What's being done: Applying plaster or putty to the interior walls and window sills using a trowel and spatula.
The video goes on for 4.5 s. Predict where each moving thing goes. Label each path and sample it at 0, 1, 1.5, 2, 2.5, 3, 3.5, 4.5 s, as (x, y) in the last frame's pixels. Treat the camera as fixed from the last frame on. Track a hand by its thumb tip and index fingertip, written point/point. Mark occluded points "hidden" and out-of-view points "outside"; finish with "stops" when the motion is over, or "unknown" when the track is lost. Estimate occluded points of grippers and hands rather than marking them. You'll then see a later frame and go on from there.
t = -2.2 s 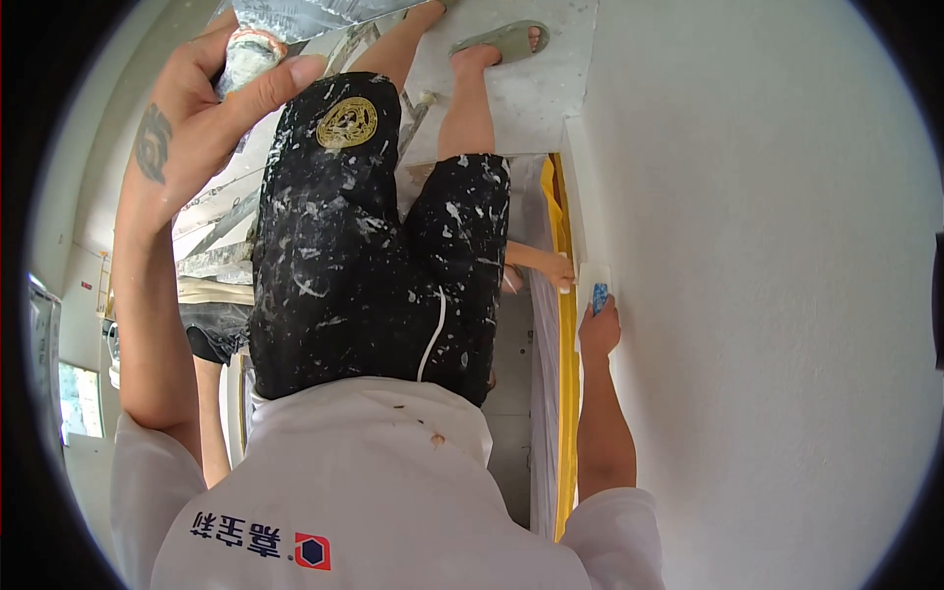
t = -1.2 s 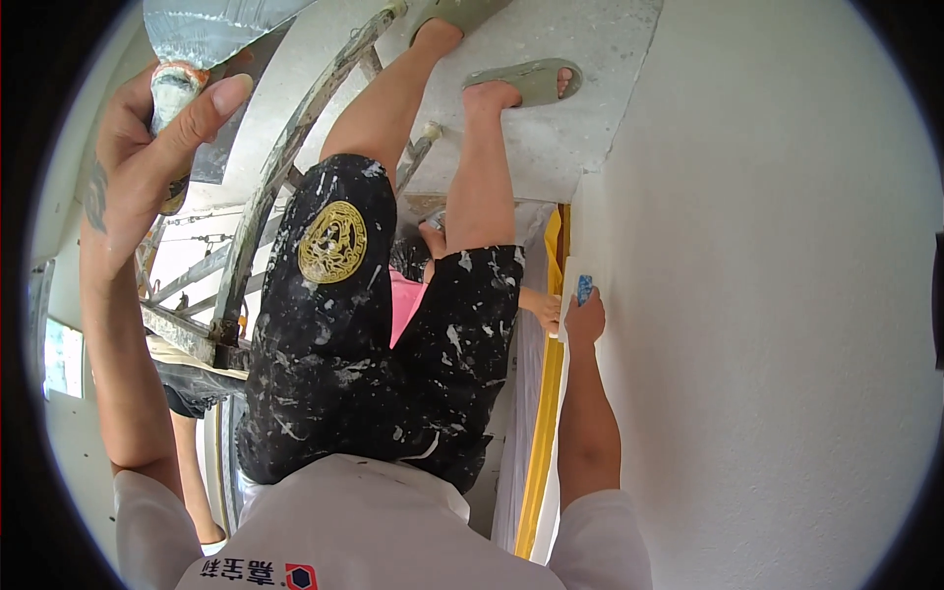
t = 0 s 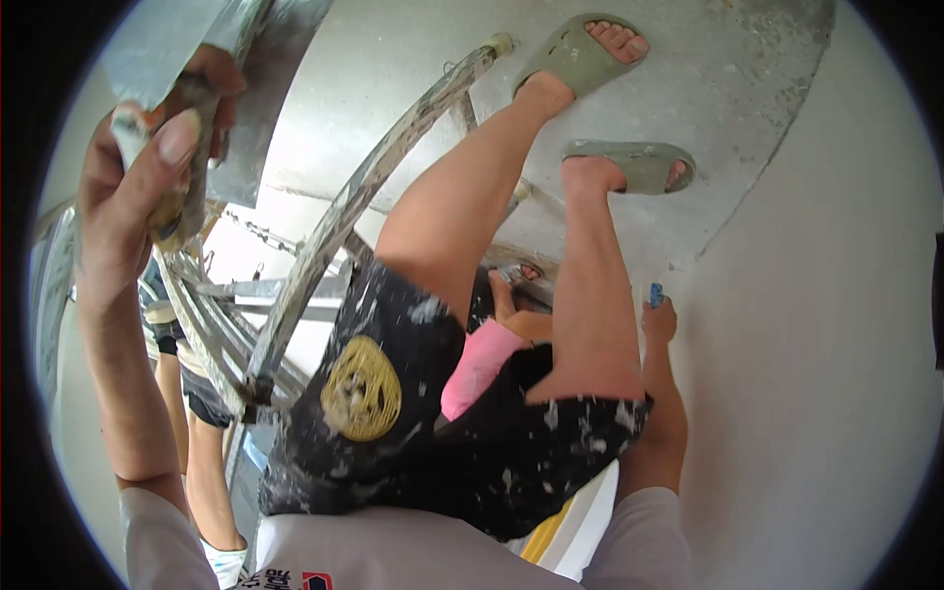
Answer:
white trowel with blue handle: (655, 294) outside hidden hidden hidden hidden hidden hidden
wide metal putty knife: (147, 74) hidden hidden hidden hidden hidden hidden (90, 442)
rectangular steel trowel: (243, 125) (176, 543) hidden hidden hidden hidden hidden (140, 490)
right hand: (645, 302)/(663, 299) outside unknown

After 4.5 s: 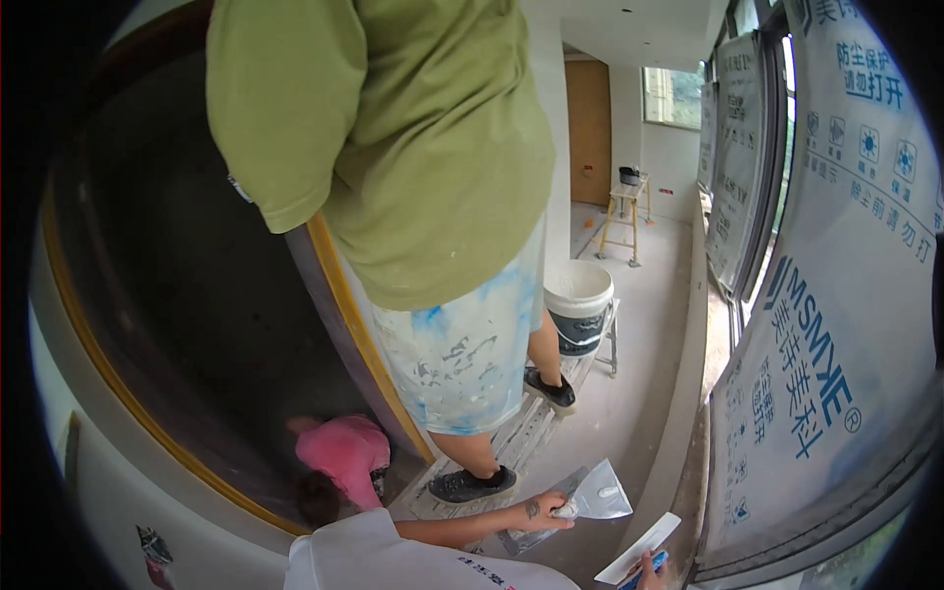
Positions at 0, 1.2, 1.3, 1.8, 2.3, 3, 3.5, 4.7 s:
white trowel with blue handle: (639, 550) (571, 512) (566, 517) (538, 494) (524, 516) (526, 517) (505, 492) (562, 400)
wide metal putty knife: (593, 497) (476, 519) (464, 519) (426, 512) (405, 513) (408, 516) (405, 486) (499, 411)
rectangular steel trowel: (534, 525) (471, 562) (463, 563) (428, 561) (396, 557) (412, 565) (379, 497) (464, 424)
left hand: (571, 525)/(569, 515) (474, 551)/(464, 544) (463, 550)/(454, 542) (425, 545)/(422, 535) (412, 542)/(409, 541) (420, 543)/(416, 544) (405, 519)/(401, 506) (474, 425)/(478, 436)
right hand: (647, 545)/(650, 542) (582, 497)/(574, 507) (572, 504)/(566, 517) (537, 507)/(541, 523) (521, 512)/(526, 514) (522, 516)/(527, 519) (518, 484)/(509, 489) (564, 397)/(561, 388)

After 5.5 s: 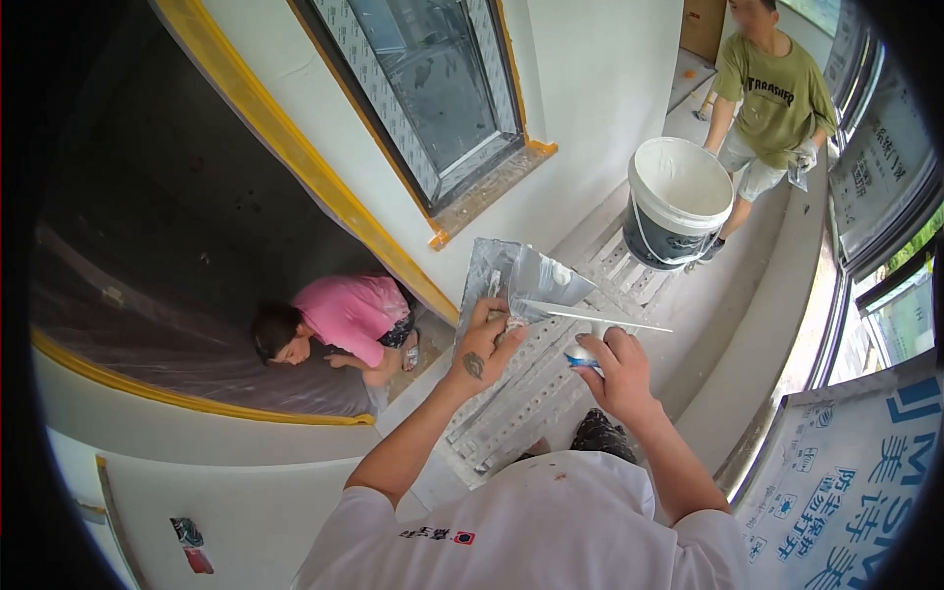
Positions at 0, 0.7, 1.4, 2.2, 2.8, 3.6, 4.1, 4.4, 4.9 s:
white trowel with blue handle: (593, 327) (579, 321) (413, 518) (422, 527) (418, 469) (429, 438) (438, 415) (470, 386) (561, 330)
wide metal putty knife: (543, 289) (491, 351) (376, 519) (385, 527) (387, 458) (396, 430) (402, 409) (437, 378) (532, 323)
rectangular steel trowel: (487, 283) (505, 395) (420, 532) (438, 535) (431, 480) (446, 454) (457, 434) (490, 412) (565, 373)
aluminium work platform: (583, 324) (583, 324) (595, 322) (628, 298) (662, 287) (666, 257) (650, 267) stops
plaster bucket: (676, 204) (676, 204) (684, 211) (701, 172) (728, 163) (718, 164) (723, 160) stops
left hand: (519, 328)/(514, 329) (505, 376)/(500, 381) (400, 521)/(401, 519) (396, 525)/(401, 521) (396, 464)/(408, 465) (385, 361)/(393, 359) (422, 414)/(425, 415) (460, 382)/(460, 389) (559, 335)/(554, 340)
right hand: (583, 359)/(590, 332) (580, 338)/(575, 334) (522, 409)/(524, 394) (560, 398)/(560, 394) (566, 402)/(569, 401) (558, 318)/(555, 315) (581, 365)/(571, 362) (562, 365)/(563, 359) (569, 359)/(568, 344)

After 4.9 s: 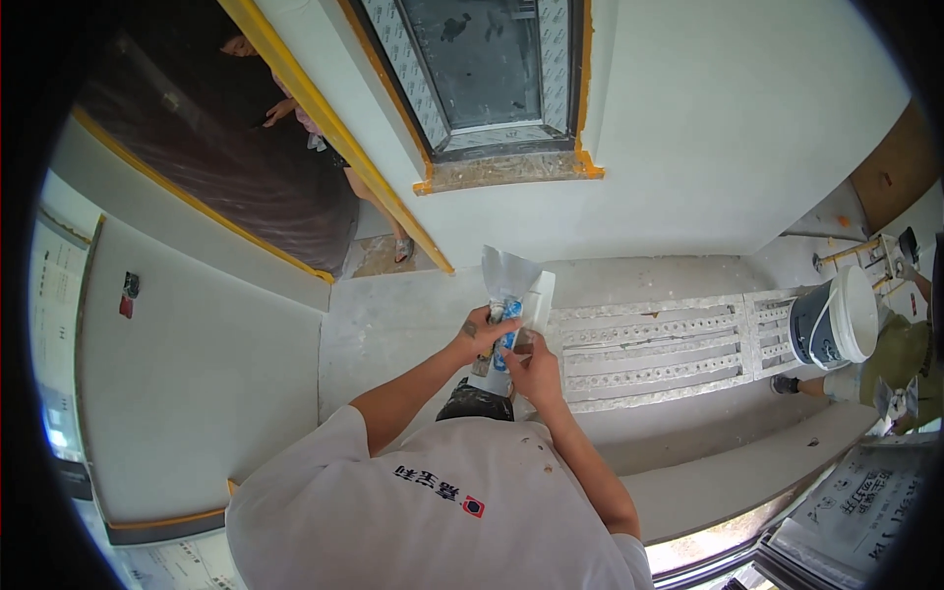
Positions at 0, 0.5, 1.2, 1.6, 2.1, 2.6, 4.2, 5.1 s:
white trowel with blue handle: (528, 317) (536, 333) (554, 340) (645, 388) (823, 398) (834, 346) (743, 320) (572, 397)
wide metal putty knife: (506, 283) (473, 288) (446, 281) (452, 298) (472, 298) (456, 320) (418, 293) (443, 287)
rectangular steel trowel: (491, 361) (453, 353) (430, 335) (436, 350) (464, 347) (459, 375) hidden (417, 328)
plaster bucket: (833, 320) (833, 320) (833, 320) (833, 320) (833, 320) (833, 320) (773, 336) (648, 321)
left hand: (519, 321)/(514, 321) (477, 315)/(475, 324) (443, 309)/(443, 318) (452, 322)/(447, 328) (478, 323)/(472, 328) (466, 346)/(461, 351) (437, 298)/(436, 304) (438, 309)/(434, 316)
right hand: (504, 353)/(521, 337) (519, 352)/(532, 349) (550, 348)/(560, 341) (644, 391)/(646, 402) (820, 413)/(818, 410) (839, 358)/(843, 342) (752, 327)/(752, 312) (591, 411)/(588, 396)

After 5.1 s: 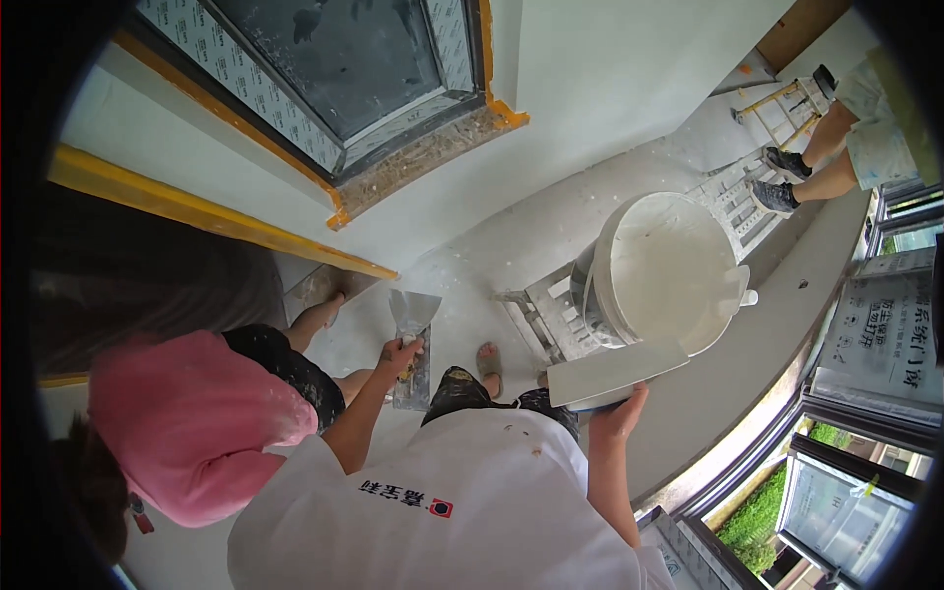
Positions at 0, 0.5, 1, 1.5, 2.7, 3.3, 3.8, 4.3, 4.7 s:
white trowel with blue handle: (617, 375) (729, 366) (701, 350) stops
wide metal putty knife: (411, 316) (429, 302) (474, 279) (551, 288) hidden hidden (697, 268) (709, 340) (574, 407)
rectangular steel trowel: (411, 372) (421, 358) (474, 348) (519, 327) (621, 420) (664, 465) (697, 500) (668, 415) (554, 407)
left hand: (421, 341)/(419, 349) (435, 334)/(433, 335) (482, 318)/(481, 315) (550, 343)/(548, 342) (596, 232)/(599, 232) (629, 267)/(629, 259) (681, 222)/(666, 220) (652, 322)/(670, 304) (514, 377)/(531, 381)
right hand: (640, 379)/(628, 364) (735, 384)/(744, 378) (662, 398)/(672, 404) (529, 375)/(553, 347) (634, 376)/(645, 383) (740, 302)/(742, 299) (689, 512)/(679, 514) (674, 433)/(672, 415) (544, 392)/(527, 398)

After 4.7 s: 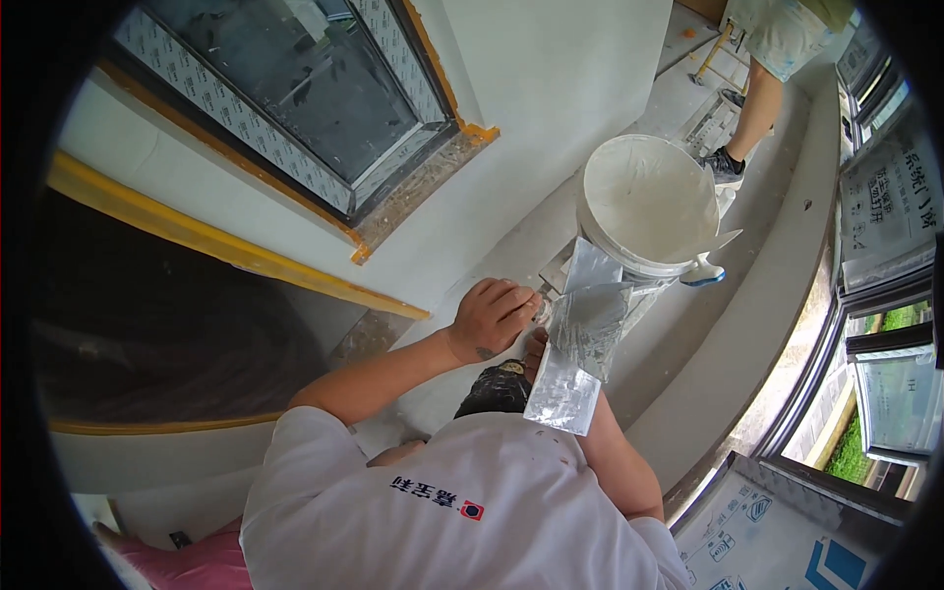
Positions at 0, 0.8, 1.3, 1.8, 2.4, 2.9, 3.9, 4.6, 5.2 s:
wide metal putty knife: (587, 320) (428, 409) (361, 418) (293, 321) (296, 311) (357, 297) (406, 273) (423, 293) (337, 293)
rectangular steel trowel: (578, 342) (519, 329) (506, 236) (513, 153) (430, 220) (454, 248) (448, 275) (465, 304) (471, 277)
left hand: (526, 310)/(537, 299) (413, 422)/(406, 425) (345, 426)/(348, 433) (308, 300)/(312, 305) (311, 293)/(316, 297) (377, 307)/(374, 309) (402, 296)/(404, 297) (410, 302)/(406, 292) (352, 297)/(346, 292)
right hand: (565, 331)/(550, 339) (518, 321)/(498, 326) (508, 225)/(498, 219) (519, 148)/(519, 153) (436, 225)/(447, 229) (454, 254)/(459, 254) (464, 285)/(455, 278) (461, 302)/(454, 302) (474, 276)/(466, 275)

